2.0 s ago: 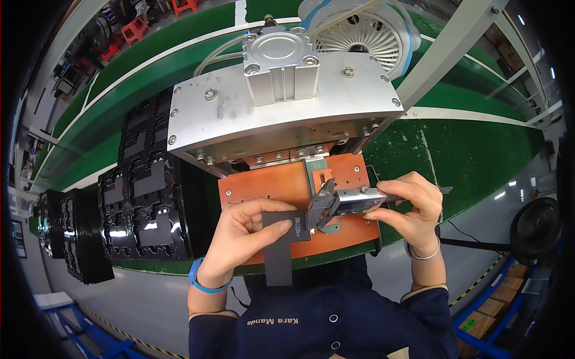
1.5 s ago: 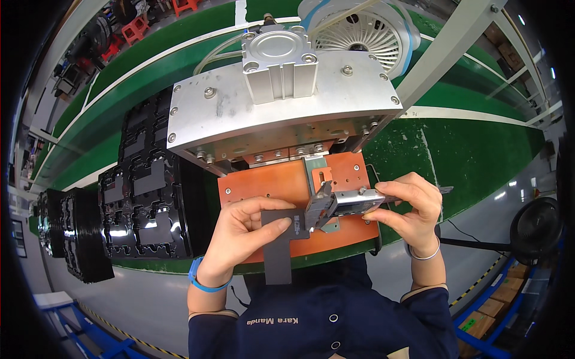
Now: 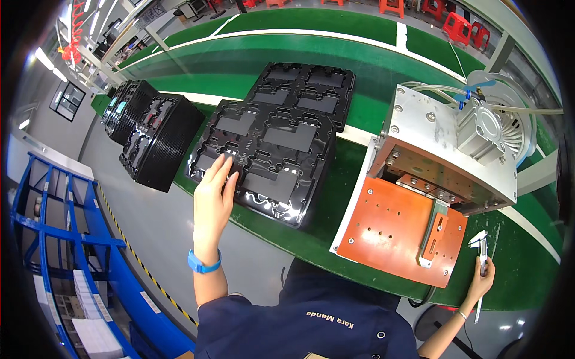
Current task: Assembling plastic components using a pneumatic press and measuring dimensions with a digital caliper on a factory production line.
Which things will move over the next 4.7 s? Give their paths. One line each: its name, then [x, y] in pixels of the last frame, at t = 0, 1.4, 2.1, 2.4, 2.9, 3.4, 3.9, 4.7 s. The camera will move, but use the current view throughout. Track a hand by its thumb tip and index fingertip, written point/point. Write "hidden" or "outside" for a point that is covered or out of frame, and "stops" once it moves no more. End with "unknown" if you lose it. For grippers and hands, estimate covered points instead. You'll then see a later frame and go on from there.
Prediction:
black L-shaped component: [208, 164] [207, 161] [207, 161] [219, 129] [268, 84] [269, 96] stops
black plastic tray of components: [261, 160] [261, 160] [257, 151] [270, 122] [301, 79] [311, 87] stops
black L-shaped component: hidden hidden hidden hidden [240, 129] [240, 129] [234, 124] [388, 234]
left hand: [233, 175]/[228, 158] [227, 163]/[220, 131] [194, 137]/[188, 138] [206, 105]/[209, 95] [255, 70]/[253, 64] [242, 88]/[234, 84] [232, 112]/[218, 118] [385, 221]/[377, 223]
right hand: [480, 260]/[486, 259] [483, 261]/[487, 260] [481, 260]/[485, 259] [480, 260]/[484, 259] [479, 262]/[483, 262] [480, 262]/[483, 261] [484, 263]/[487, 260] [481, 338]/[473, 357]

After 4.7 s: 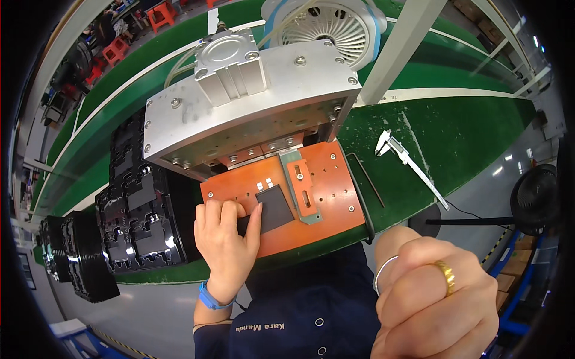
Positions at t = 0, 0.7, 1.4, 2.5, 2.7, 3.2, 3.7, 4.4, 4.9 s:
black L-shaped component: [268, 215] [268, 217] [268, 216] [284, 224] [285, 229] [286, 227] [284, 227] [281, 218] [280, 208]
left hand: [251, 209]/[239, 218] [255, 216]/[241, 221] [258, 221]/[246, 220] [266, 252]/[273, 232] [265, 254]/[274, 235] [265, 254]/[276, 238] [265, 254]/[274, 236] [258, 250]/[270, 227] [255, 237]/[264, 216]
right hand: [365, 335]/[404, 337] [385, 194]/[408, 207] [385, 236]/[404, 240] [292, 219]/[283, 211] [292, 217]/[283, 211] [293, 212]/[284, 198] [296, 208]/[278, 196] [320, 204]/[307, 191] [314, 216]/[304, 200]

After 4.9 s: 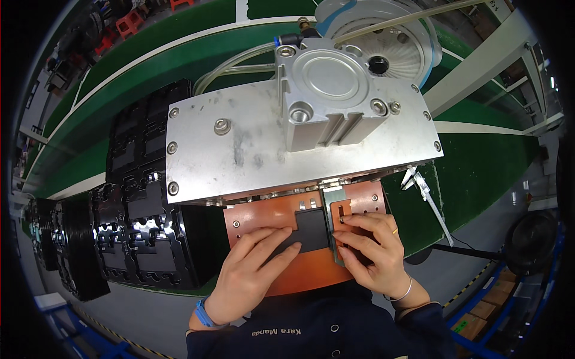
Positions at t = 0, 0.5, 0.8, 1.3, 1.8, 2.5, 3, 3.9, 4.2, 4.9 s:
black L-shaped component: [306, 234] [304, 220] [304, 223] [305, 227] [305, 226] [304, 229] [303, 234] [305, 273] [304, 293] [284, 256]
left hand: [279, 265]/[293, 246] [277, 250]/[294, 231] [280, 251]/[294, 234] [282, 253]/[293, 239] [281, 250]/[293, 235] [281, 251]/[295, 234] [282, 252]/[294, 236] [295, 288]/[287, 262] [303, 302]/[314, 250] [291, 251]/[292, 226]
right hand: [344, 250]/[339, 235] [343, 253]/[337, 239] [342, 256]/[337, 243] [343, 256]/[339, 247] [342, 257]/[347, 252] [324, 269]/[339, 263] [324, 269]/[336, 262] [331, 269]/[328, 258] [335, 288]/[328, 283] [427, 204]/[432, 195]

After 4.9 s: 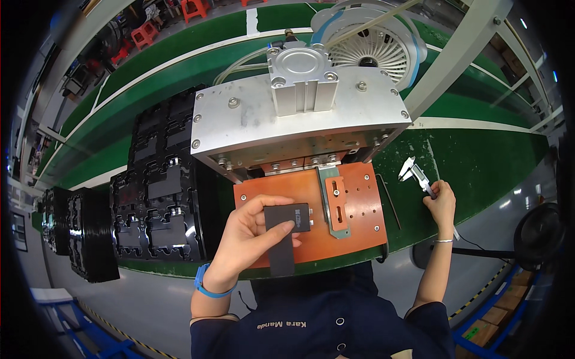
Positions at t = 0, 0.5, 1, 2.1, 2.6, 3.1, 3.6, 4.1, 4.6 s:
digital caliper: [426, 187] [412, 193] [368, 203] [366, 210] [365, 212] [364, 214] [412, 205] [434, 181] [427, 181]
black L-shaped component: [284, 229] [292, 237] [296, 241] [294, 240] [294, 239] [294, 239] [239, 237] [125, 194] [125, 196]
left hand: [290, 224]/[291, 203] [299, 233]/[302, 213] [302, 238]/[305, 218] [298, 236]/[301, 217] [298, 236]/[301, 217] [298, 234]/[302, 216] [244, 239]/[236, 210] [136, 193]/[131, 184] [180, 181]/[164, 179]
right hand: [429, 198]/[434, 189] [407, 215]/[421, 180] [369, 219]/[383, 186] [366, 223]/[382, 192] unknown

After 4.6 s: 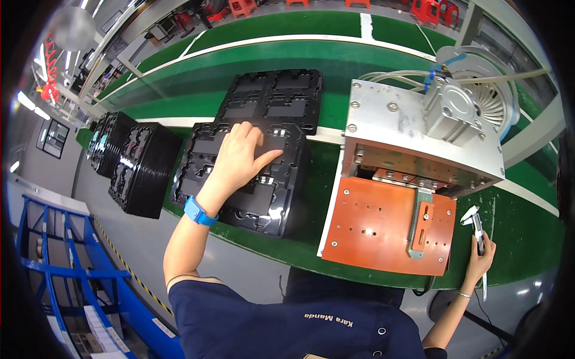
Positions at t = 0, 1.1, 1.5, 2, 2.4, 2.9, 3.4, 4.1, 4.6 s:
black L-shaped component: [270, 148] [381, 242] [381, 240] [382, 241] [382, 241] [382, 240] [388, 227] [398, 204] [397, 204]
left hand: [275, 151]/[259, 142] [349, 262]/[366, 246] [346, 263]/[366, 249] [345, 264]/[365, 250] unknown
right hand: [476, 238]/[485, 233] [393, 240]/[391, 225] [391, 240]/[391, 220] [405, 232]/[406, 211] [410, 235]/[406, 224] [424, 240]/[424, 231] [416, 252]/[419, 248] [410, 254]/[415, 244] [408, 256]/[412, 247]

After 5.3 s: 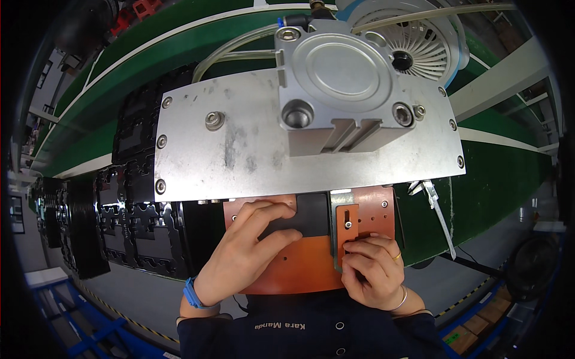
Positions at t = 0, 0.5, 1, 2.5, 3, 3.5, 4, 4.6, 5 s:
black L-shaped component: [307, 219] [309, 219] [310, 218] [311, 219] [309, 218] [308, 217] [309, 257] [310, 287] [312, 291]
left hand: [279, 248]/[294, 235] [287, 247]/[296, 235] [280, 245]/[296, 232] [280, 249]/[297, 234] [282, 248]/[297, 234] [283, 240]/[279, 210] [287, 269]/[285, 253] [288, 295]/[289, 280] [289, 301]/[292, 286]
right hand: [346, 262]/[345, 256] [347, 260]/[348, 257] [347, 259]/[348, 255] [317, 277]/[333, 266] [317, 271]/[336, 266] [319, 267]/[333, 258] [327, 259]/[336, 215] [316, 272]/[312, 271] [332, 272]/[328, 259]

